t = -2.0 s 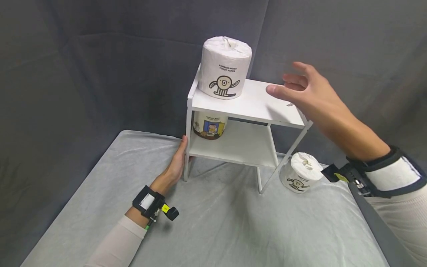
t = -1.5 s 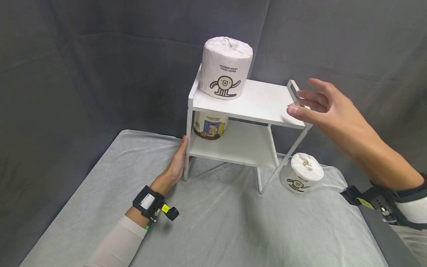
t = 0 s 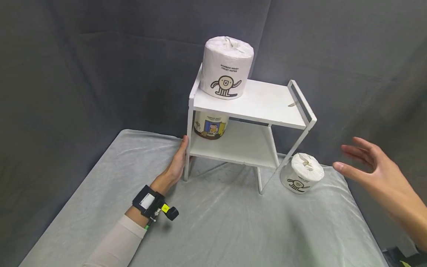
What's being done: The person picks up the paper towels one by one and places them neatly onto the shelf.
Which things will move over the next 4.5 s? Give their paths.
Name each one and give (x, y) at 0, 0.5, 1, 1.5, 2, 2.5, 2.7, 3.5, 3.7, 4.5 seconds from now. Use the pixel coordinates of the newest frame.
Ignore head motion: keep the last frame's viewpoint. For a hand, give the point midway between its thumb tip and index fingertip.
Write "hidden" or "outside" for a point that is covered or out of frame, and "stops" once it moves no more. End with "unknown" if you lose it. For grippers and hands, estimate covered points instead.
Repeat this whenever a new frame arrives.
right hand: (339, 149) (348, 165) (343, 175) (334, 181) (328, 182) (319, 180) (316, 179) (310, 174) (301, 171) (295, 168)

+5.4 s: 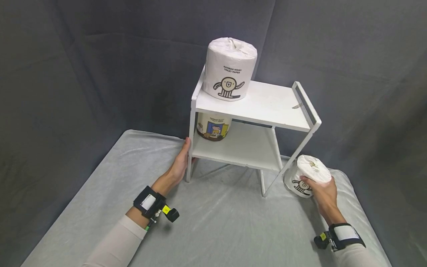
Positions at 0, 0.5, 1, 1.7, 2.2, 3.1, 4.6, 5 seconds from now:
white paper-wrapped roll with cartoon print: (307, 177) (311, 178) (317, 180) (322, 186) (326, 189) (325, 192) (322, 192) (323, 186)
right hand: (306, 171) (311, 173) (315, 175) (321, 181) (323, 184) (324, 187) (322, 190) (325, 186)

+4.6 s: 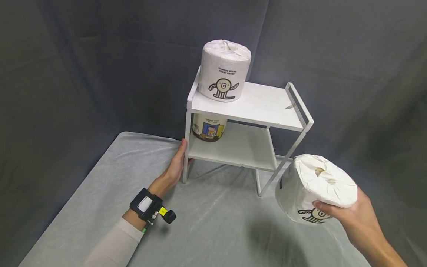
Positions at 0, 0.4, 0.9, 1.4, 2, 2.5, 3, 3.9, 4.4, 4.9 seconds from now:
white paper-wrapped roll with cartoon print: (315, 189) (316, 183) (315, 169) (314, 150) (314, 123) (309, 106) (298, 90) (284, 80) (280, 78) (275, 79)
right hand: (315, 187) (318, 183) (316, 170) (316, 149) (316, 122) (309, 105) (297, 90) (280, 80) (276, 76) (269, 78)

